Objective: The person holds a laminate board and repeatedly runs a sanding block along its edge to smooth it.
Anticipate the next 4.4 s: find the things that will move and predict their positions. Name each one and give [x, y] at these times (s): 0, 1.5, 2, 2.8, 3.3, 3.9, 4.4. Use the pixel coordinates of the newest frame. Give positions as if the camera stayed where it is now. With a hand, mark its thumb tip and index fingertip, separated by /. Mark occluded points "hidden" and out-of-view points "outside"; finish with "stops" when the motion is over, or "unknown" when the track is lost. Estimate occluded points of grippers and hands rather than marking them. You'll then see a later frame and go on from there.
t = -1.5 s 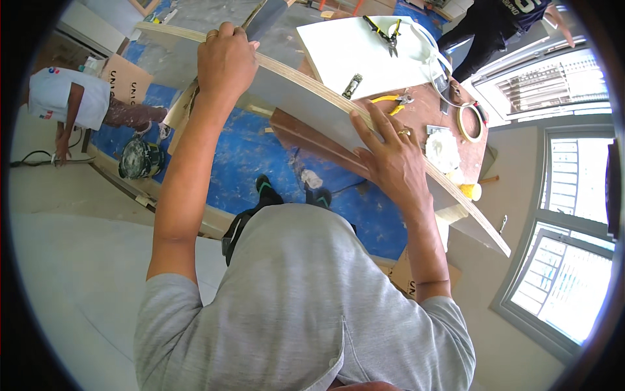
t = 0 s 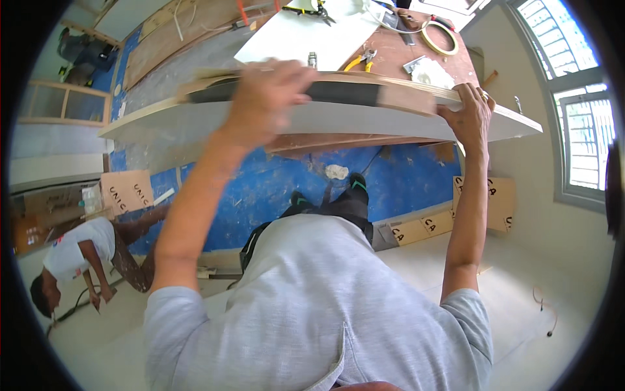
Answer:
long wooden sanding block with dark sandpaper: [303, 92] [223, 100] [220, 92] [272, 137] [319, 131] [369, 128] [274, 134]
left hand: [294, 96]/[314, 71] [196, 110]/[207, 88] [190, 104]/[205, 82] [291, 108]/[261, 86] [330, 87]/[302, 89] [380, 95]/[355, 86] [272, 92]/[263, 100]
right hand: [437, 106]/[456, 92] [436, 115]/[456, 97] [437, 118]/[456, 101] [432, 119]/[445, 100] [433, 111]/[444, 95] [435, 118]/[445, 102] [431, 119]/[442, 103]

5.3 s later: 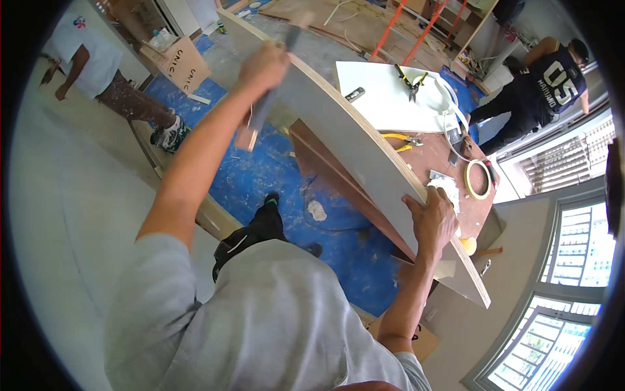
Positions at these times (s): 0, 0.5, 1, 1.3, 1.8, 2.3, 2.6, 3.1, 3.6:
long wooden sanding block with dark sandpaper: [272, 78] [249, 62] [265, 60] [271, 65] [251, 49] [234, 47] [232, 31] [263, 69] [239, 42]
left hand: [293, 52]/[287, 51] [274, 44]/[267, 43] [290, 38]/[277, 42] [294, 47]/[292, 37] [275, 32]/[268, 34] [251, 30]/[249, 28] [245, 12]/[245, 8] [279, 52]/[282, 47] [239, 25]/[255, 37]
right hand: [408, 203]/[428, 201] [410, 200]/[433, 202] [414, 202]/[438, 206] [412, 209]/[436, 209] [413, 210]/[436, 203] [414, 210]/[436, 208] [421, 216]/[443, 205] [319, 98]/[322, 64] [323, 92]/[317, 67]

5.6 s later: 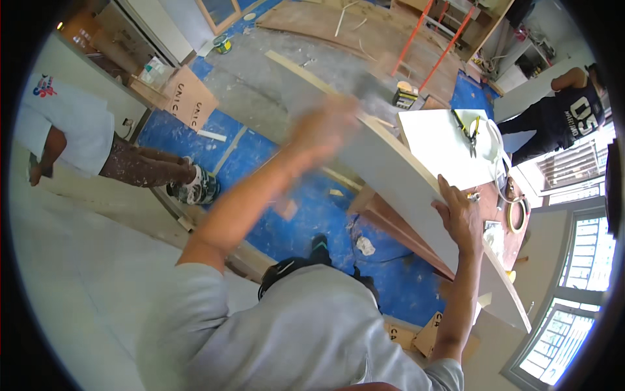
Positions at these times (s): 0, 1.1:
long wooden sanding block with dark sandpaper: [334, 135] [362, 145]
left hand: [352, 124]/[354, 109] [379, 135]/[381, 116]

